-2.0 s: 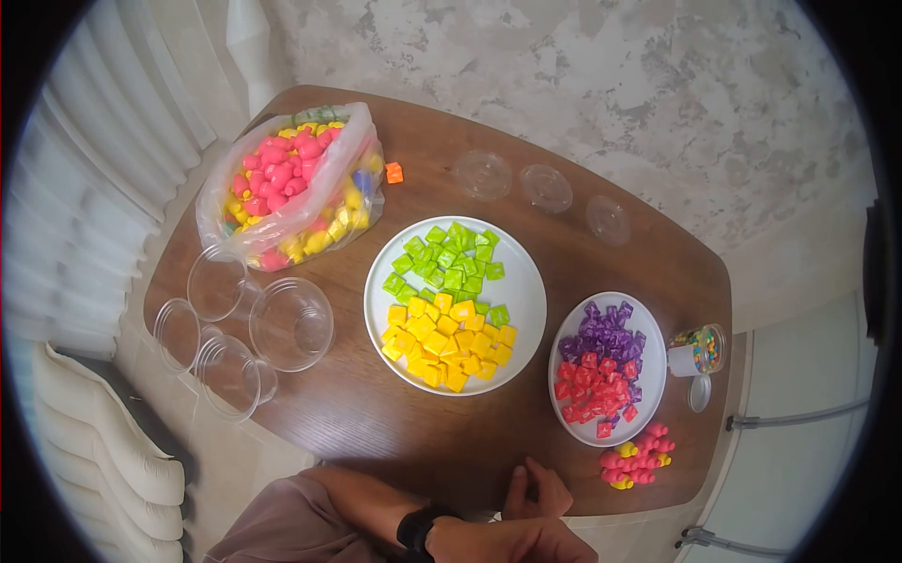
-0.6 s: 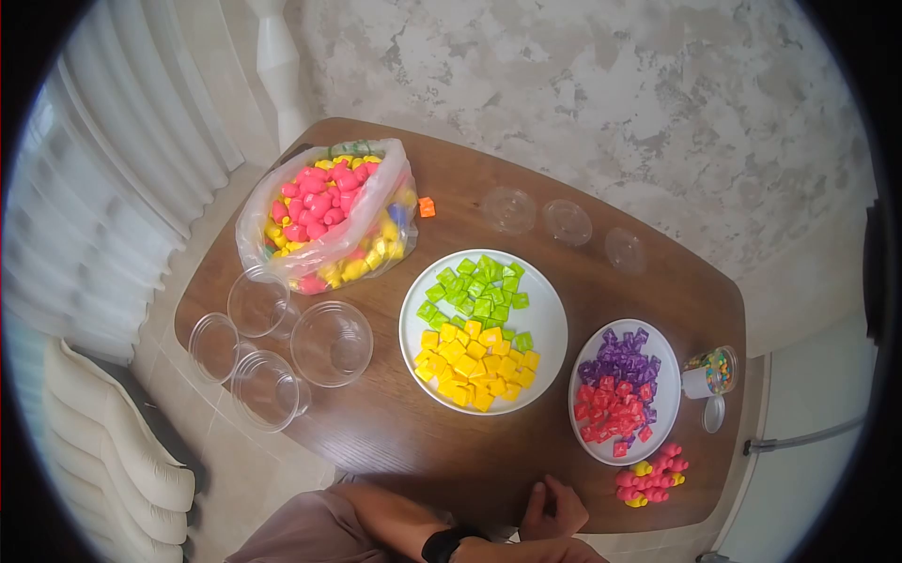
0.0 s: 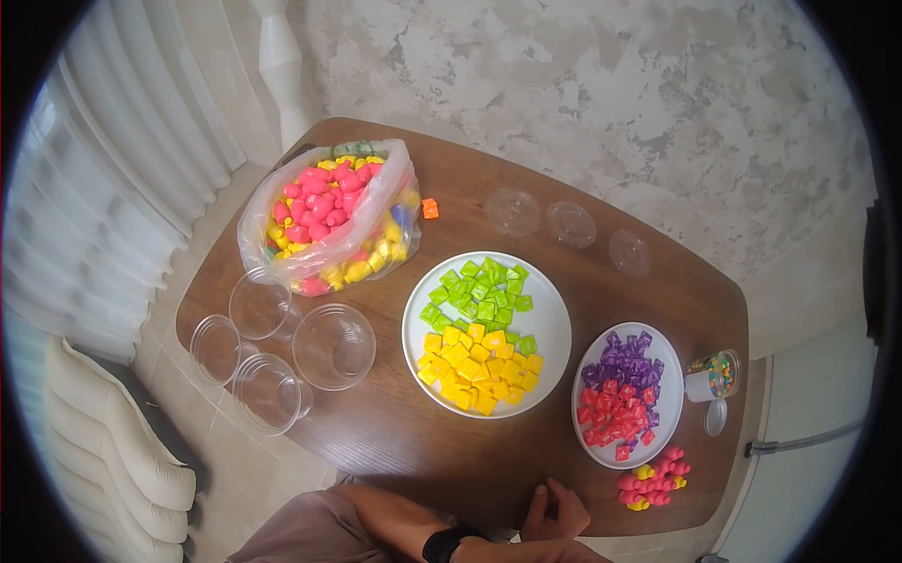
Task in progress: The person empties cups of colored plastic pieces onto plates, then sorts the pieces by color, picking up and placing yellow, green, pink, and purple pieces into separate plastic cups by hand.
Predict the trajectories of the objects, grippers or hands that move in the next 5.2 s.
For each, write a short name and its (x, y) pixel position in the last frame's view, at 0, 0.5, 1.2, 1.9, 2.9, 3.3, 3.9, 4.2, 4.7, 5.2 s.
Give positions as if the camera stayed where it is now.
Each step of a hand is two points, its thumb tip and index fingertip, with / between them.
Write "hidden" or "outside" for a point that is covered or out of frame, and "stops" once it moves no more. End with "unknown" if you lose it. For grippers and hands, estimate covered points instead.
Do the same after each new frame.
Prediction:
left hand: outside outside outside (588, 546)/(598, 560) outside outside outside outside outside outside/(578, 557)
right hand: (539, 489)/(546, 483) (542, 489)/(549, 483) (548, 486)/(553, 482) (571, 480)/(586, 472) (628, 541)/(629, 536) (623, 553)/(623, 546) (634, 527)/(641, 523) (660, 523)/(658, 518) (686, 551)/(693, 535) (678, 516)/(683, 511)

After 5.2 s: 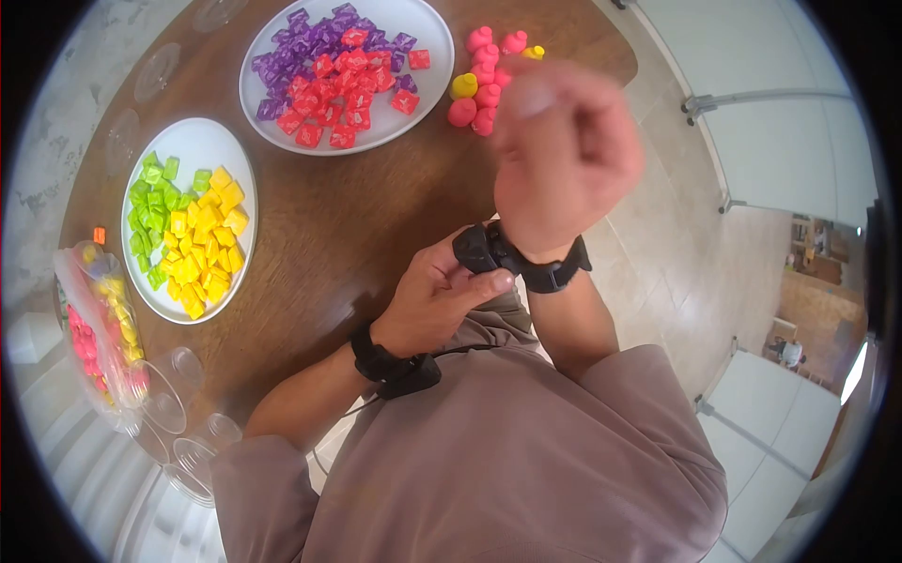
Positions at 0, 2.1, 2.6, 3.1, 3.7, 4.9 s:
left hand: (507, 276)/(517, 243) (494, 289)/(504, 252) (506, 296)/(512, 262) (508, 303)/(513, 274) (501, 305)/(508, 275) (507, 312)/(512, 283)

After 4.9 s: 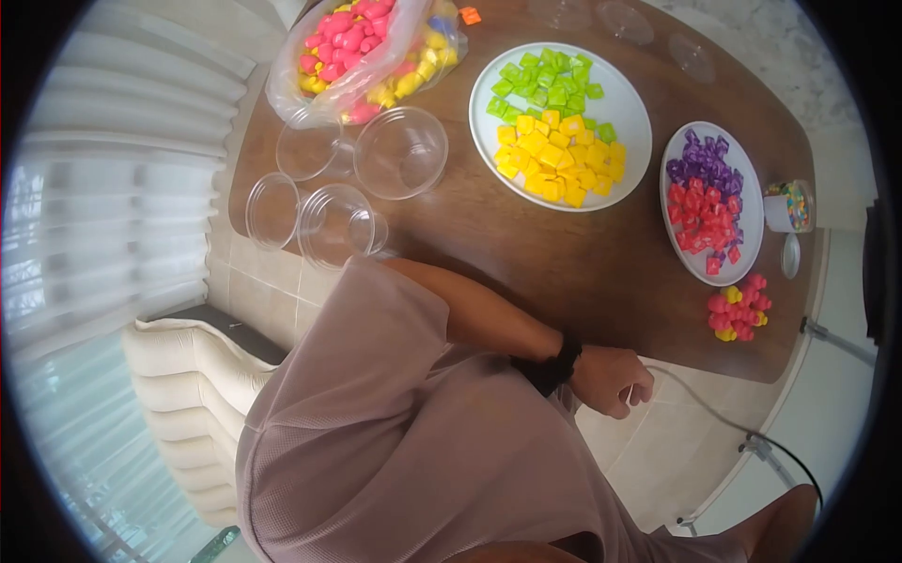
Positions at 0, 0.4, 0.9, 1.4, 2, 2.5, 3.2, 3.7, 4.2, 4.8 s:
clear plastic cup: (342, 227) (342, 227) (342, 227) (342, 227) (342, 227) (346, 223) (357, 235) (370, 251) (365, 242) (382, 267)
left hand: (622, 413)/(636, 402) (625, 410)/(638, 399) (620, 412)/(633, 402) (636, 410)/(649, 403) (373, 283)/(346, 268) (397, 227)/(324, 215) (391, 219)/(329, 214) (389, 221)/(330, 218) (401, 226)/(344, 217) (429, 278)/(366, 239)

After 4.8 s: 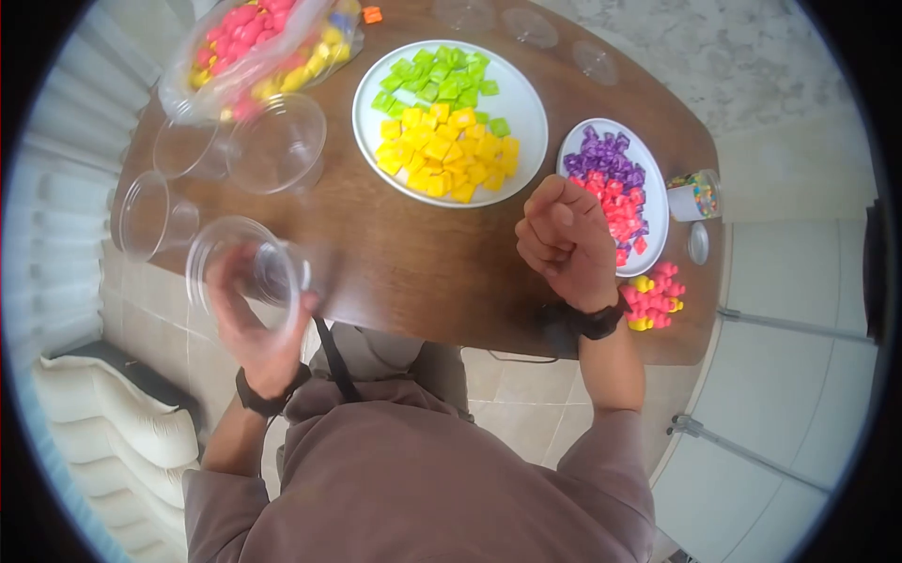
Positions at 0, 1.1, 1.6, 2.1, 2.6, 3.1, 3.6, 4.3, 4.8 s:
clear plastic cup: (254, 276) (399, 231) stops
yellow plastic piece: hidden hidden hidden hidden hidden (453, 150) (449, 200) (410, 218) (389, 227)
yellow plastic piece: hidden hidden hidden hidden hidden hidden hidden (452, 153) (449, 194)
left hand: (306, 288)/(237, 245) (417, 262)/(373, 202) (418, 262)/(376, 200) (413, 260)/(371, 199) stops
right hand: (558, 210)/(535, 219) (501, 146)/(496, 131) (511, 148)/(507, 145) (515, 144)/(513, 126) (480, 178)/(474, 143) (443, 165)/(449, 143) (458, 221)/(455, 180) (457, 168)/(460, 150) (461, 214)/(462, 177)

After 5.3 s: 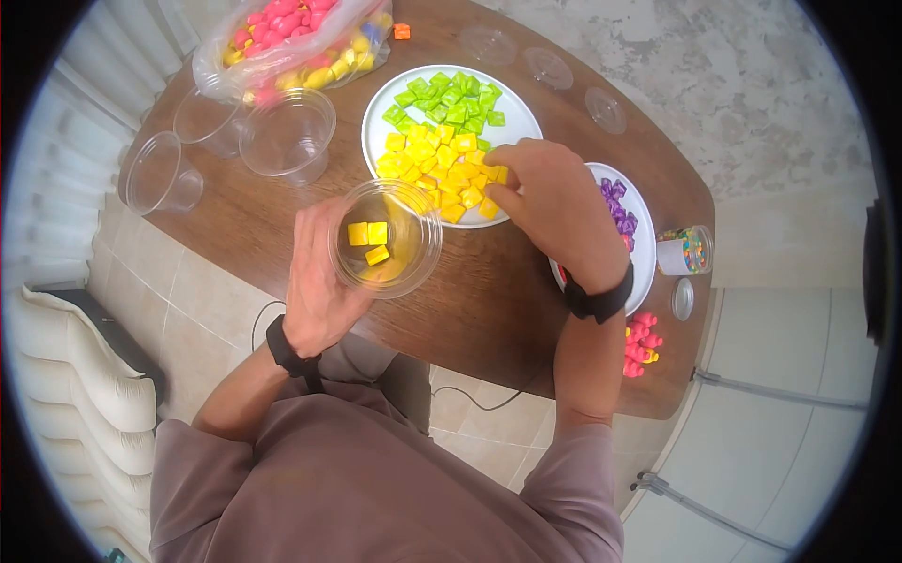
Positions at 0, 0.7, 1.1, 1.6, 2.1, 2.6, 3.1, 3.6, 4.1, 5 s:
yellow plastic piece: hidden (462, 168) (433, 187) (359, 252) (357, 250) (358, 250) stops
right hand: (497, 184)/(497, 162) (473, 175)/(472, 172) (461, 200)/(455, 181) (477, 177)/(480, 163) (435, 213)/(442, 204) (436, 208)/(441, 205) (430, 210)/(431, 193) (418, 211)/(417, 192) (447, 180)/(446, 165) (423, 260)/(416, 245)

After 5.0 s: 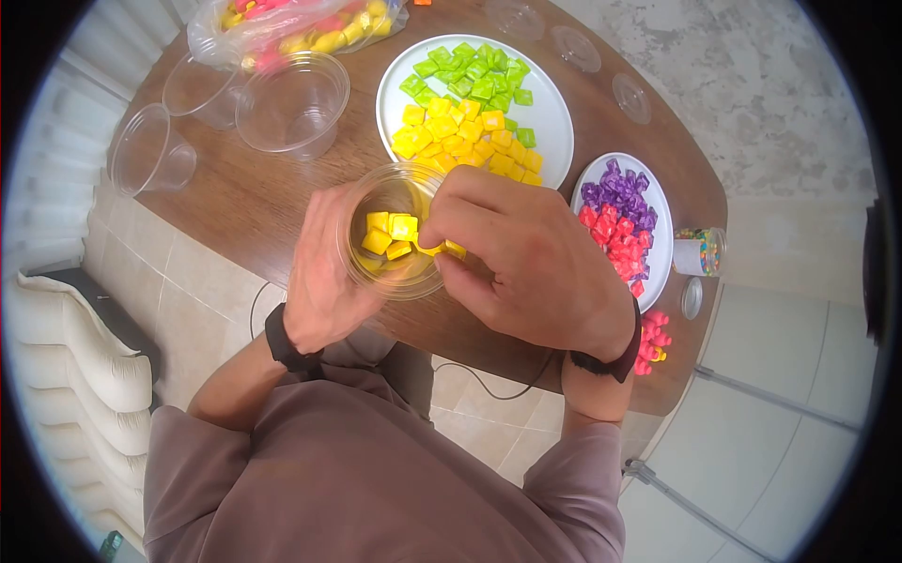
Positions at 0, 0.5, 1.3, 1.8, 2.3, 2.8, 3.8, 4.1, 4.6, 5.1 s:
clear plastic cup: (397, 232) (397, 233) (395, 234) (400, 235) (398, 237) (395, 238) (401, 239) (403, 243) (402, 248) (392, 253)
pinch of yellow plastic pieces: (438, 246) (430, 249) (406, 261) (425, 240) (415, 258) (411, 255) (402, 250) (404, 248) (399, 244) (383, 236)
left hand: (413, 259)/(390, 186) (415, 262)/(389, 188) (413, 265)/(388, 191) (415, 263)/(391, 192) (414, 267)/(388, 194) (410, 268)/(390, 195) (417, 270)/(392, 192) (417, 271)/(391, 193) (408, 270)/(384, 191) (396, 264)/(368, 187)
right hand: (449, 256)/(444, 241) (452, 256)/(439, 239) (437, 270)/(431, 258) (455, 244)/(442, 231) (441, 257)/(434, 249) (423, 286)/(413, 267) (448, 262)/(431, 245) (443, 249)/(434, 241) (446, 333)/(434, 306) (439, 328)/(418, 294)

